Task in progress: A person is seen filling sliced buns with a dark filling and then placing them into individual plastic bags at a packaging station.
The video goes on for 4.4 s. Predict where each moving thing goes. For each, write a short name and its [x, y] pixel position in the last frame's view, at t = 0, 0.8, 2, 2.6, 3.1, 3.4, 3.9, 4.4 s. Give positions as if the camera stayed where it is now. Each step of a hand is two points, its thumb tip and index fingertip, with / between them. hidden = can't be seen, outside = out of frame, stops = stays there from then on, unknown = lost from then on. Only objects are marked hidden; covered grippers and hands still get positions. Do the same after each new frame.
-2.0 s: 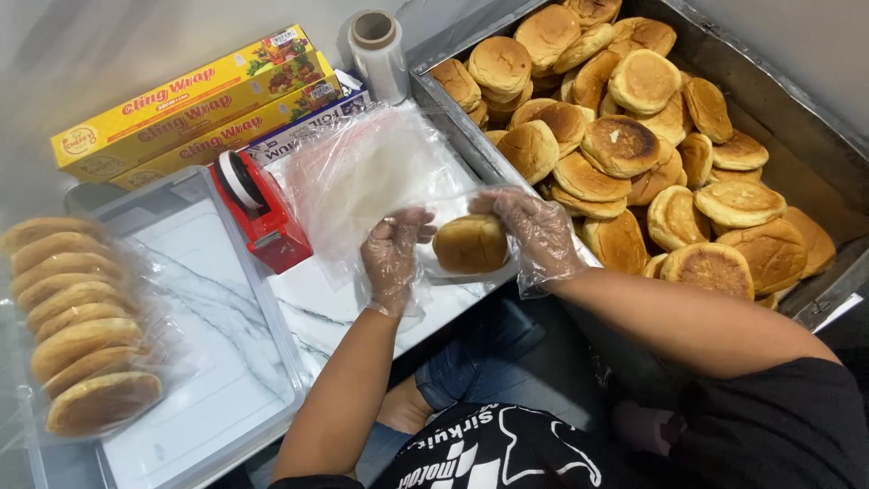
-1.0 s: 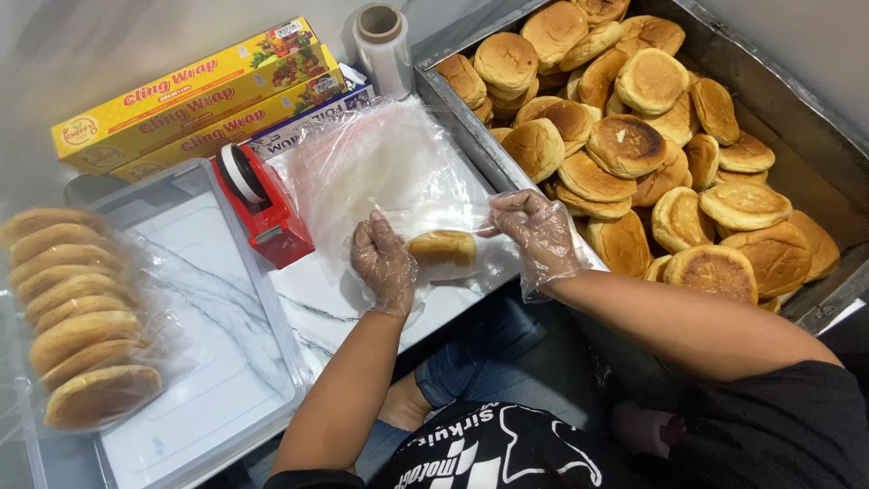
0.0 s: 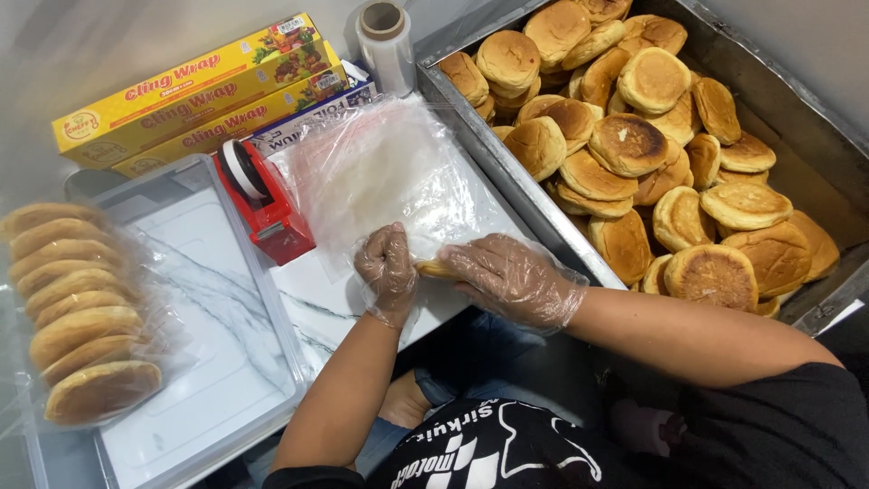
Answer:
bun in a clear plastic bag: [434, 269] [462, 215] [463, 234] [467, 235] [467, 238] [469, 240] [467, 239] [433, 215]
left hand: [399, 228]/[400, 268] [464, 229]/[443, 185] [469, 235]/[469, 229] [480, 252]/[494, 227] [486, 236]/[475, 230] [487, 237]/[474, 236] [483, 237]/[475, 230] [431, 209]/[422, 203]
right hand: [451, 283]/[439, 255] [478, 215]/[474, 204] [470, 237]/[481, 185] [484, 217]/[493, 180] [480, 210]/[484, 191] [515, 178]/[525, 162] [525, 171]/[534, 150] [474, 255]/[470, 226]

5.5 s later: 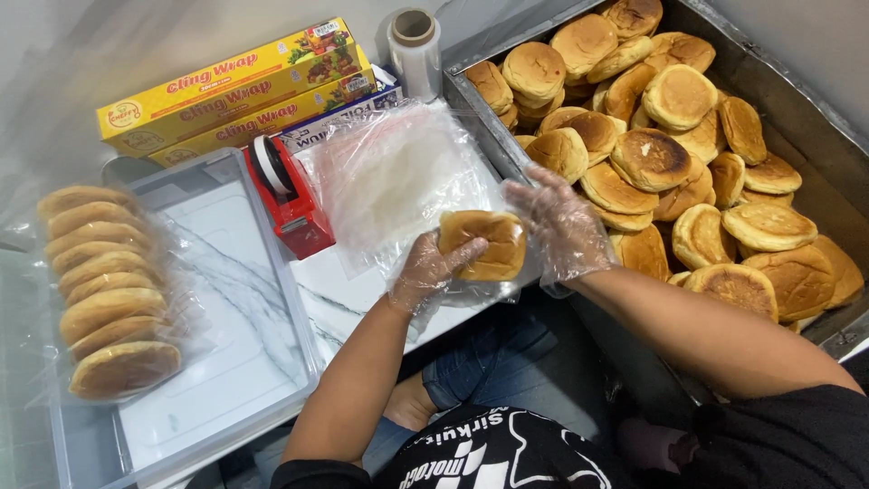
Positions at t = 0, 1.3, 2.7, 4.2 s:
bun in a clear plastic bag: [485, 246] [488, 250] [490, 270] [485, 320]
left hand: [498, 236]/[483, 242] [504, 247]/[488, 244] [500, 267]/[499, 252] [501, 333]/[499, 322]
right hand: [542, 195]/[531, 169] [508, 199]/[503, 207] [538, 216]/[522, 173] [483, 241]/[491, 240]

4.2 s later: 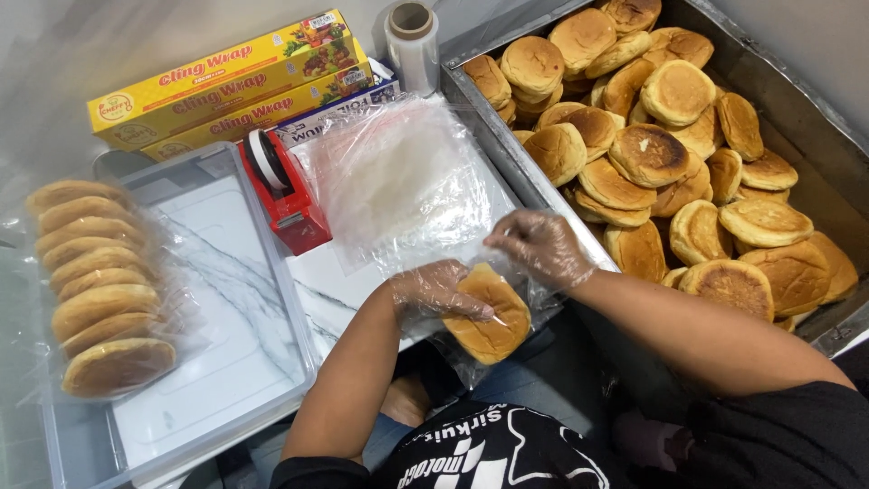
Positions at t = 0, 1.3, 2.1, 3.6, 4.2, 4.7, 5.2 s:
bun in a clear plastic bag: [486, 314] [448, 198] [449, 197] [451, 202] [444, 203] [461, 217] [437, 199]
left hand: [502, 327]/[500, 316] [441, 193]/[448, 196] [448, 183]/[457, 210] [444, 208]/[445, 190] [440, 205]/[430, 182] [458, 209]/[444, 179] [421, 210]/[418, 186]
right hand: [484, 234]/[491, 234] [483, 243]/[480, 256] [474, 258]/[474, 273] [522, 190]/[503, 200] [531, 188]/[497, 186] [525, 186]/[498, 190] [541, 183]/[458, 225]

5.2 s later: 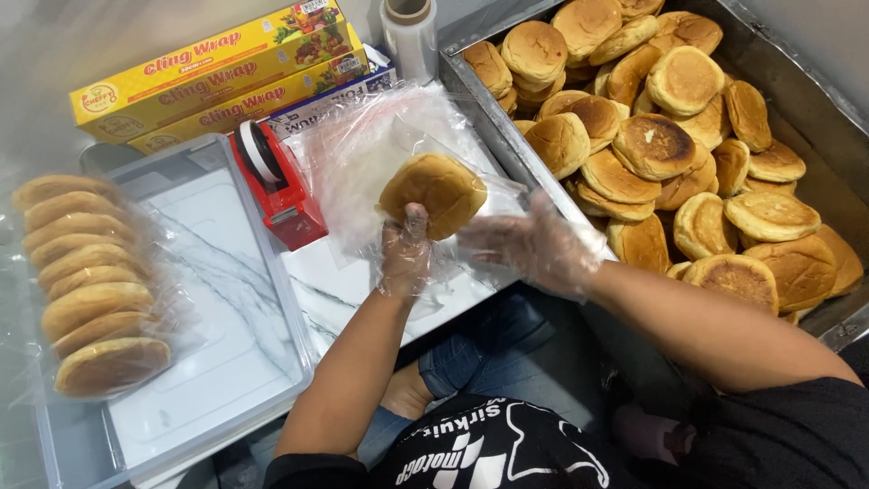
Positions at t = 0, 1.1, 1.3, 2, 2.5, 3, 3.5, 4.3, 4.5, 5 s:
bun in a clear plastic bag: [433, 194] [470, 224] [471, 226] [459, 235] [457, 243] [454, 250] [455, 258] [474, 216] [464, 222] [463, 227]
left hand: [416, 206]/[413, 180] [422, 186]/[441, 197] [415, 188]/[436, 201] [395, 194]/[416, 216] [388, 203]/[406, 228] [388, 208]/[402, 238] [399, 212]/[411, 248] [475, 239]/[418, 161] [468, 235]/[428, 165] [461, 225]/[473, 186]
right hand: [541, 181]/[454, 222] [501, 192]/[501, 204] [515, 192]/[514, 210] [510, 198]/[513, 212] [511, 212]/[519, 229] [529, 203]/[547, 207] [466, 273]/[460, 226] [486, 220]/[498, 188] [483, 230]/[485, 197] [477, 236]/[477, 204]

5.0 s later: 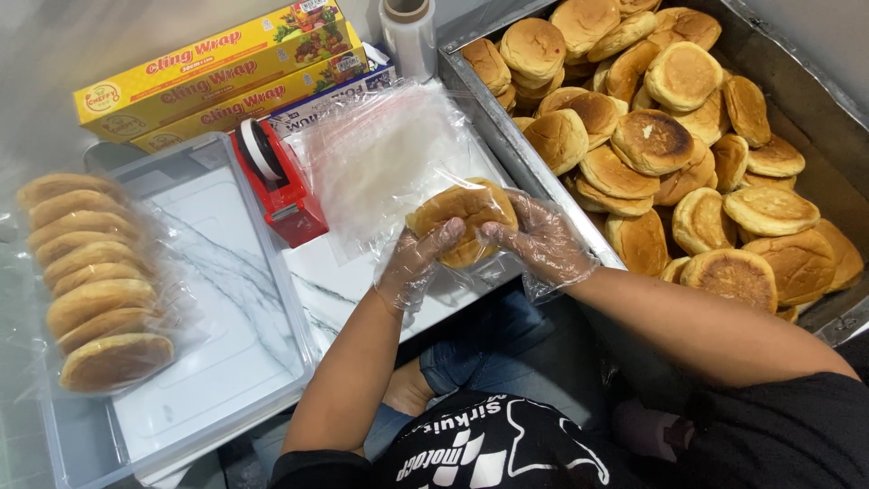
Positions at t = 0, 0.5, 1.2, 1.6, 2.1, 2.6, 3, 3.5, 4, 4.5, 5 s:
bun in a clear plastic bag: [463, 221] [463, 222] [484, 253] [482, 252] [438, 207] [447, 200] [448, 194] [443, 195] [409, 313] [85, 435] [132, 402]
left hand: [461, 219]/[473, 181] [463, 219]/[473, 187] [490, 255]/[500, 235] [487, 244]/[493, 226] [435, 186]/[444, 176] [448, 193]/[450, 170] [428, 197]/[437, 175] [433, 194]/[439, 177] [412, 314]/[407, 275] [86, 475]/[72, 409] [152, 414]/[146, 383]
right hand: [477, 230]/[477, 199] [476, 229]/[476, 192] [522, 167]/[517, 175] [537, 167]/[542, 147] [490, 236]/[490, 201] [484, 237]/[494, 183] [483, 243]/[492, 196] [479, 275]/[477, 222] [488, 245]/[481, 214] [484, 241]/[478, 222] [479, 243]/[474, 221]

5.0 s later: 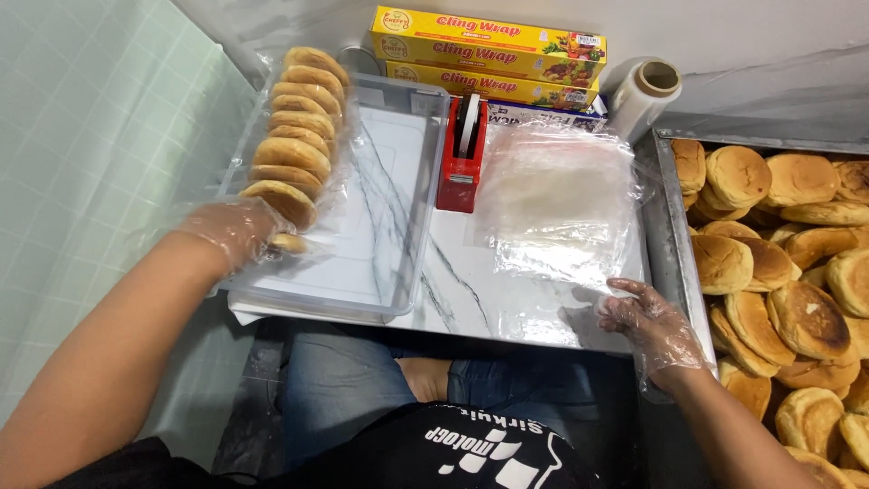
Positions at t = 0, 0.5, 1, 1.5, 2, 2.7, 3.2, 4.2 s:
bun in a clear plastic bag: [276, 240] [282, 206] [273, 213] stops
empty clear plastic bag: hidden hidden hidden hidden [578, 202] [570, 202] [566, 202] [641, 248]
left hand: [284, 259]/[289, 234] [289, 223]/[280, 202] [279, 238]/[258, 250] [291, 236]/[263, 247] [581, 254]/[583, 242] [563, 224]/[576, 209] [545, 229]/[563, 215] [617, 303]/[635, 219]
right hand: [609, 300]/[611, 280] [607, 300]/[609, 279] [606, 302]/[607, 282] [606, 302]/[607, 284] [617, 297]/[619, 280] [621, 294]/[621, 280] [631, 287]/[624, 279] [696, 284]/[685, 250]

